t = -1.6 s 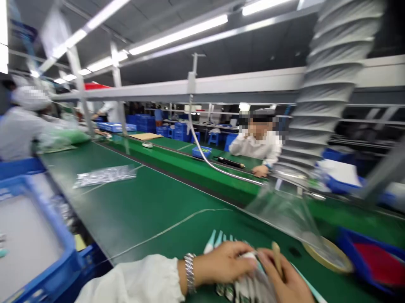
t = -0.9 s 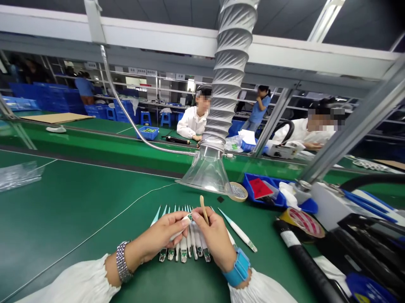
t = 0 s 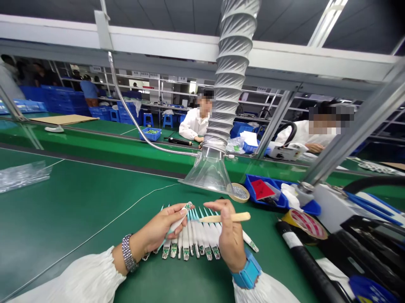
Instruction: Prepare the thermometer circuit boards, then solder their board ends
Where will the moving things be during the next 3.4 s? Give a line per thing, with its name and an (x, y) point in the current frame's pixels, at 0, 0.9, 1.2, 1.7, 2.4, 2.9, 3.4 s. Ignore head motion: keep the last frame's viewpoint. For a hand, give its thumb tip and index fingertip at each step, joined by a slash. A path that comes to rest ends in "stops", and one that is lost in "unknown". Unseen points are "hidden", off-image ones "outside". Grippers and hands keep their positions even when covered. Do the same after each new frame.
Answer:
white and teal thermometer: (178, 220) (176, 219) (176, 219) (173, 213) (220, 232) (252, 246) (248, 242)
wooden stick tool: (225, 218) (211, 231) (213, 236) (276, 247) (313, 285) (311, 283) (303, 261)
left hand: (190, 209)/(194, 209) (189, 206)/(192, 207) (188, 207)/(193, 206) (187, 209)/(186, 199) (259, 241)/(268, 244) (260, 271)/(264, 256) (188, 215)/(190, 212)
right hand: (224, 207)/(205, 207) (197, 223)/(190, 215) (199, 224)/(191, 216) (262, 235)/(255, 228) (300, 269)/(290, 255) (300, 270)/(288, 255) (297, 252)/(287, 241)

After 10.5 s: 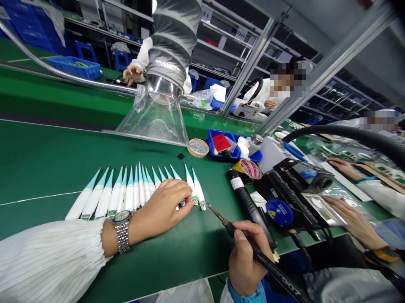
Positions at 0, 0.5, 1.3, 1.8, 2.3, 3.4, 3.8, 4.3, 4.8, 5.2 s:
black soldering iron: (249, 243) (246, 244) (243, 243) (248, 245) (250, 239) (236, 230) (235, 230) (237, 232) (241, 232) (235, 229)
left hand: (192, 201)/(187, 207) (194, 202)/(189, 207) (193, 201)/(188, 206) (192, 200)/(187, 206) (190, 198)/(189, 200) (188, 198)/(189, 201) (188, 198)/(190, 201) (188, 196)/(189, 199) (185, 196)/(182, 202) (183, 197)/(184, 200)
right hand: (240, 229)/(233, 227) (232, 226)/(227, 226) (230, 226)/(225, 226) (237, 228)/(232, 225) (238, 221)/(234, 220) (222, 215)/(219, 215) (221, 215)/(218, 214) (224, 216)/(221, 215) (228, 216)/(225, 216) (223, 214)/(220, 213)

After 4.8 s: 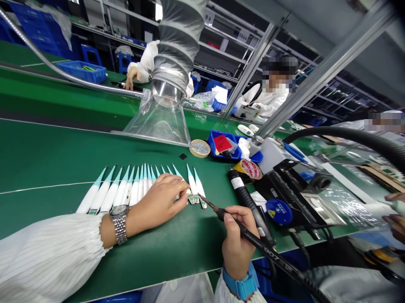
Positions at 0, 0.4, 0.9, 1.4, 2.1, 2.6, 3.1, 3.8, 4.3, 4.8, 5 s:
black soldering iron: (240, 228) (235, 225) (233, 224) (232, 224) (231, 224) (235, 225) (258, 210) (238, 234) (233, 230) (231, 230) (229, 229)
thin silver solder wire: (60, 184) (60, 186) (59, 185) (57, 187) (55, 189) (55, 187) (55, 210) (34, 218) (36, 220) (34, 216) (34, 214)
left hand: (187, 194)/(184, 200) (185, 195)/(186, 198) (183, 197)/(186, 198) (184, 196)/(185, 200) (185, 197)/(184, 201) (184, 195)/(183, 200) (184, 203)/(182, 204) (173, 198)/(172, 205) stops
right hand: (228, 213)/(226, 213) (223, 211)/(220, 211) (221, 212)/(218, 212) (219, 212)/(216, 212) (218, 212)/(216, 212) (224, 212)/(220, 212) (247, 190)/(251, 183) (225, 216)/(221, 216) (220, 215)/(216, 215) (217, 214)/(214, 215) (216, 214)/(213, 215)

